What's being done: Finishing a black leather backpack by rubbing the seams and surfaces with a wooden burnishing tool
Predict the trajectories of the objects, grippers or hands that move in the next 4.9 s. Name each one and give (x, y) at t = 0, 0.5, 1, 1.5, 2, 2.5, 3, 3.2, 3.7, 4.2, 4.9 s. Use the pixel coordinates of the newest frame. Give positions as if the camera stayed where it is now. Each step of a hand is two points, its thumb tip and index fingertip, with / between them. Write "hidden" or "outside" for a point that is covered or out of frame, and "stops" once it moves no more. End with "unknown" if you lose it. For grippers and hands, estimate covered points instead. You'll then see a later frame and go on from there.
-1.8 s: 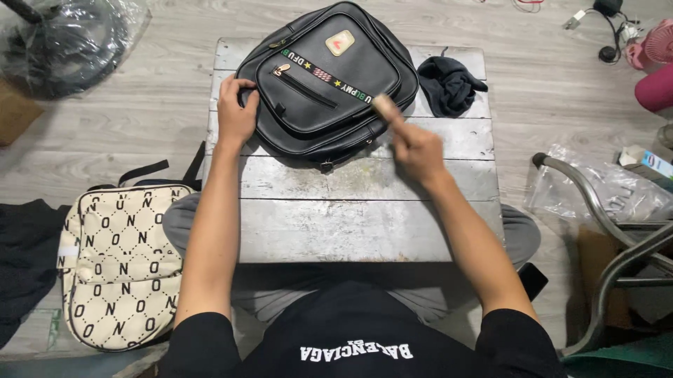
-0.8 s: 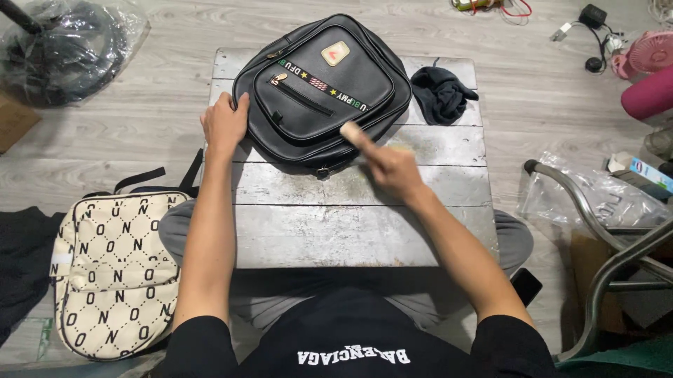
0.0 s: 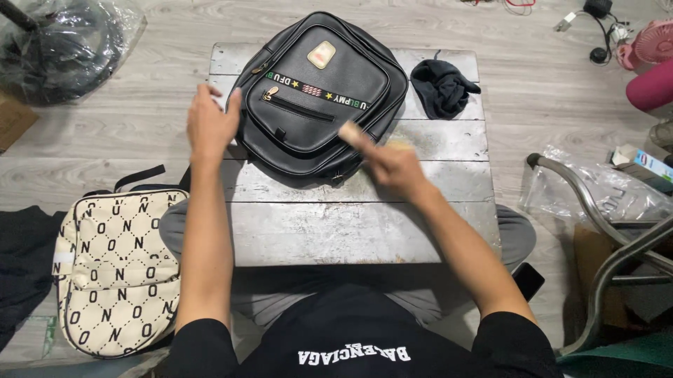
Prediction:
wooden brush: (363, 143) (388, 124) (414, 113) (399, 109) (385, 120) (388, 116) (393, 115) (390, 122) (394, 128) (369, 155) (352, 149)
left hand: (238, 92)/(219, 98) (237, 93)/(224, 99) (263, 143)/(248, 167) (268, 115)/(255, 91) (283, 109)/(276, 87) (282, 110)/(277, 88) (283, 109)/(276, 87) (282, 108)/(277, 88) (324, 155)/(326, 136) (311, 146)/(312, 129) (274, 105)/(276, 89)
right hand: (368, 161)/(354, 147) (391, 126)/(378, 145) (420, 116)/(402, 119) (400, 116)/(400, 98) (387, 132)/(382, 114) (388, 127)/(382, 108) (392, 125)/(389, 106) (393, 133)/(388, 115) (398, 134)/(391, 123) (382, 160)/(364, 155) (375, 156)/(347, 142)

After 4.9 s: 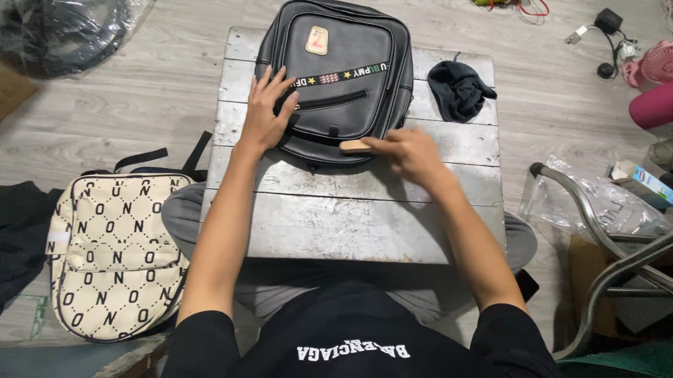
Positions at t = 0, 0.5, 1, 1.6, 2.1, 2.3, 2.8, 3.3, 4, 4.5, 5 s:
black leather backpack: (333, 84) (333, 83) (333, 83) (332, 84) (332, 83) (334, 83) (335, 83) (351, 87) (337, 107) (333, 114) (332, 102)
wooden brush: (368, 146) (355, 150) (335, 153) (321, 149) (309, 162) (365, 118) (417, 110) (450, 96) (446, 88) (427, 102) (432, 101)
left hand: (297, 95)/(298, 79) (296, 92)/(296, 78) (295, 93)/(296, 80) (292, 93)/(295, 80) (292, 91)/(296, 81) (275, 83)/(266, 70) (261, 84)/(253, 101) (298, 124)/(290, 142) (274, 83)/(259, 61) (279, 86)/(269, 76) (340, 167)/(341, 123)
right hand: (390, 155)/(364, 138) (362, 158)/(351, 142) (337, 161)/(333, 146) (326, 157)/(317, 139) (323, 170)/(304, 154) (374, 130)/(367, 107) (390, 131)/(412, 135) (402, 125)/(432, 107) (411, 112)/(419, 99) (406, 121)/(423, 125) (423, 109)/(438, 86)

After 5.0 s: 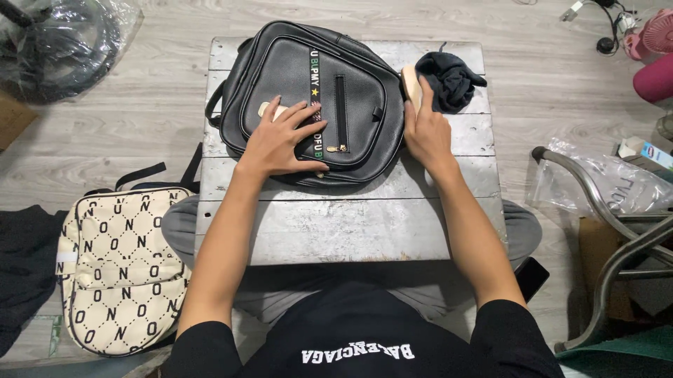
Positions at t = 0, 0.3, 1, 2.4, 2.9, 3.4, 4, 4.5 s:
black leather backpack: (313, 105) (313, 103) (312, 99) (312, 86) (309, 86) (309, 84) (308, 87) (312, 81)
wooden brush: (415, 94) (400, 118) (397, 111) (393, 109) (374, 150) (398, 129) (348, 146) (321, 144)
left hand: (328, 170)/(325, 125) (327, 165)/(325, 122) (329, 158)/(323, 117) (253, 91)/(239, 70) (252, 91)/(239, 69) (252, 91)/(238, 70) (250, 93)/(236, 75) (253, 93)/(240, 77)
right hand: (407, 104)/(420, 78) (394, 129)/(400, 105) (391, 122)/(398, 102) (391, 124)/(396, 98) (374, 173)/(376, 139) (393, 145)/(396, 120) (361, 151)/(344, 137) (342, 145)/(318, 136)

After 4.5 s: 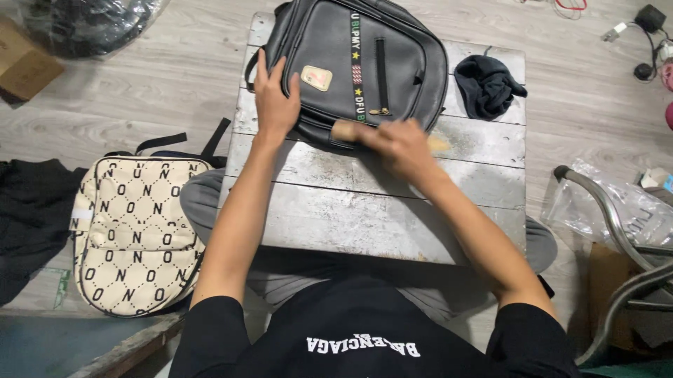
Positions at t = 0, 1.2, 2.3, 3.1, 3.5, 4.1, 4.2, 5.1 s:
wooden brush: (359, 134) (302, 119) (349, 139) (330, 133) (379, 145) (420, 149) (420, 144) (342, 130)
left hand: (295, 74)/(284, 57) (275, 76)/(273, 48) (276, 76)/(283, 57) stops
right hand: (378, 139)/(357, 126) (317, 134)/(299, 111) (367, 147)/(345, 130) (338, 150)/(327, 126) (397, 161)/(378, 137) (435, 170)/(420, 141) (423, 164)/(418, 137) (352, 149)/(343, 126)

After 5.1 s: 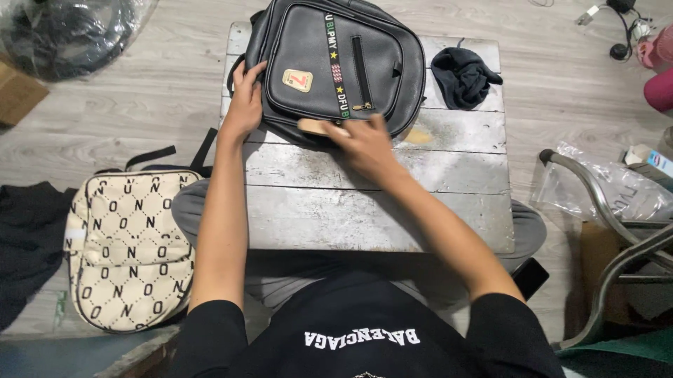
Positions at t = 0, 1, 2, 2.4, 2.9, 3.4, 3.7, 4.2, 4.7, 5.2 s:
wooden brush: (324, 129) (312, 131) (312, 135) (332, 101) (309, 82) (298, 83) (320, 59) (301, 65) (308, 57) (322, 31)
right hand: (336, 147)/(324, 124) (317, 151)/(308, 123) (332, 146)/(311, 128) (353, 125)/(326, 95) (311, 89)/(288, 70) (301, 100)/(291, 81) (320, 79)/(313, 47) (297, 73)/(297, 54) (312, 72)/(302, 38) (319, 39)/(324, 13)

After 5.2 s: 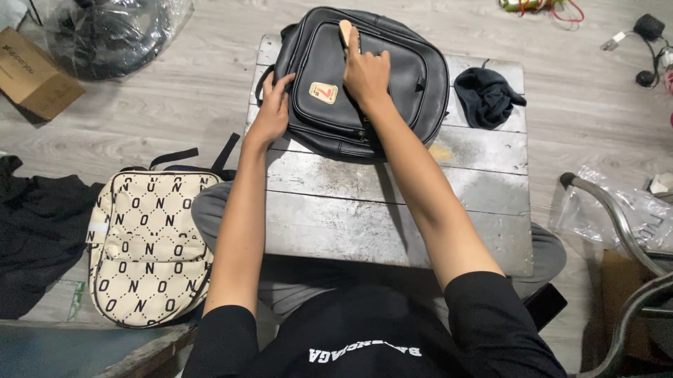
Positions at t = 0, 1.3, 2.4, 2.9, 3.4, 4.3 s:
wooden brush: (350, 44) (345, 35) (364, 82) (362, 121) (425, 102) (436, 101)
left hand: (284, 94)/(295, 75) (283, 94)/(294, 75) (285, 95)/(292, 71) (279, 107)/(311, 88) (288, 93)/(310, 86) (310, 97)/(311, 84)
right hand: (347, 52)/(353, 28) (344, 47)/(348, 20) (363, 92)/(355, 73) (361, 132)/(359, 132) (424, 109)/(422, 89) (433, 108)/(430, 91)

